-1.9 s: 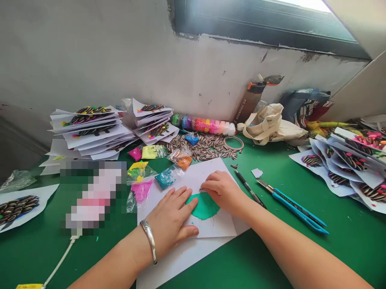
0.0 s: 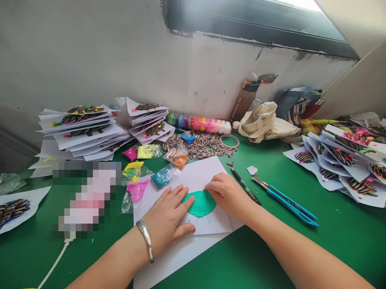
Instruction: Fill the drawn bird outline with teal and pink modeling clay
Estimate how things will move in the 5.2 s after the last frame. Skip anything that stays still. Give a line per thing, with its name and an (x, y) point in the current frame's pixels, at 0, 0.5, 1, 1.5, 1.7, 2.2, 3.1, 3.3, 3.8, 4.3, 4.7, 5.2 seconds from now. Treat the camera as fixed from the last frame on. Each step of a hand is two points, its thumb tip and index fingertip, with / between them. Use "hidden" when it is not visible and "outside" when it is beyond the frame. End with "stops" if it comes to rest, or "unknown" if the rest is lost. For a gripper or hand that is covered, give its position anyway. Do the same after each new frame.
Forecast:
right hand: (210, 186)/(205, 192) (195, 192)/(190, 196) (193, 191)/(190, 195) (193, 190)/(189, 195) (195, 190)/(190, 193) (206, 183)/(199, 185) (214, 196)/(196, 194) (214, 196)/(196, 195) (209, 197)/(194, 195) (213, 195)/(195, 193) (214, 196)/(195, 196) (215, 192)/(196, 191)

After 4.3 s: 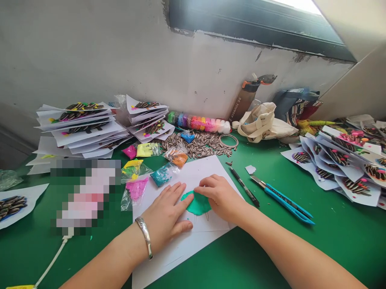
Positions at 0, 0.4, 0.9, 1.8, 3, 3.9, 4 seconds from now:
right hand: (212, 194)/(194, 191) (212, 195)/(194, 194) (213, 191)/(195, 190) (219, 191)/(201, 190) (203, 199)/(191, 196) stops

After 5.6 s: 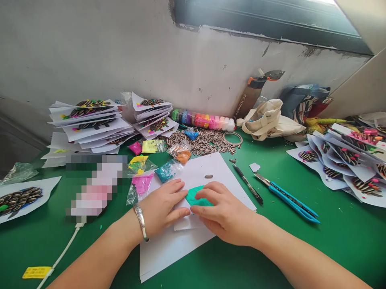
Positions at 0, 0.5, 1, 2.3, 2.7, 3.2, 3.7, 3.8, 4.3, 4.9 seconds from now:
right hand: (204, 213)/(192, 210) (204, 220)/(197, 220) (212, 202)/(199, 199) (216, 209)/(212, 216) (214, 210)/(207, 202) (214, 218)/(206, 209) (215, 215)/(208, 210) (216, 214)/(209, 211) (218, 214)/(213, 213) (219, 215)/(209, 206)

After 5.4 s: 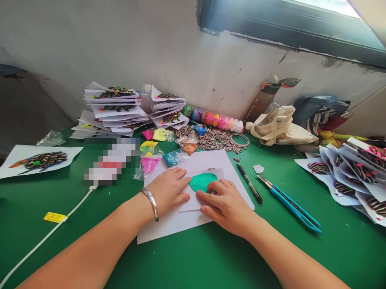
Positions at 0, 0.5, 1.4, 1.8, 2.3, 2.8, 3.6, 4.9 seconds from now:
right hand: (204, 207)/(197, 194) (207, 208)/(199, 196) (212, 199)/(207, 189) (212, 197)/(207, 186) (212, 189)/(209, 180) (207, 188)/(207, 177) (205, 186)/(203, 173) (216, 166)/(212, 168)

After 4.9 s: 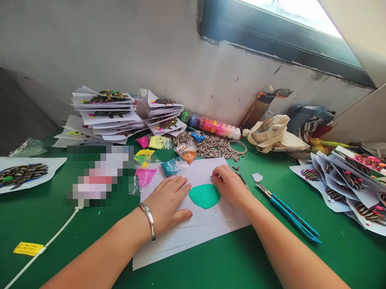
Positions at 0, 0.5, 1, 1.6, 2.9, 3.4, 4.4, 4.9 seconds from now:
striped sunflower seed: (213, 177) (204, 183) (205, 184) hidden hidden hidden (195, 186) (198, 182)
right hand: (216, 176)/(212, 178) (209, 180)/(202, 183) (209, 181)/(203, 185) (202, 184)/(194, 188) (198, 185)/(190, 189) (198, 186)/(190, 190) (200, 183)/(192, 187) (200, 186)/(191, 190)

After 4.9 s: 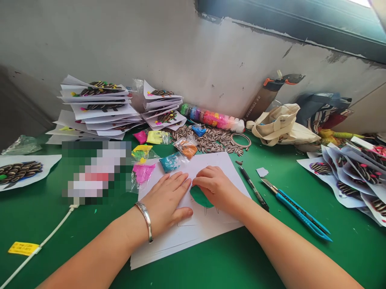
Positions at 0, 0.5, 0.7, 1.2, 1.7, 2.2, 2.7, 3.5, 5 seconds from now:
striped sunflower seed: (198, 178) (201, 175) (202, 173) (204, 174) (205, 175) stops
right hand: (201, 182)/(192, 186) (200, 182)/(191, 187) (207, 172)/(200, 175) (201, 198)/(194, 189) (198, 199)/(193, 186) (203, 226)/(196, 197) (201, 229)/(194, 198) (199, 230)/(195, 194) (218, 202)/(220, 176)

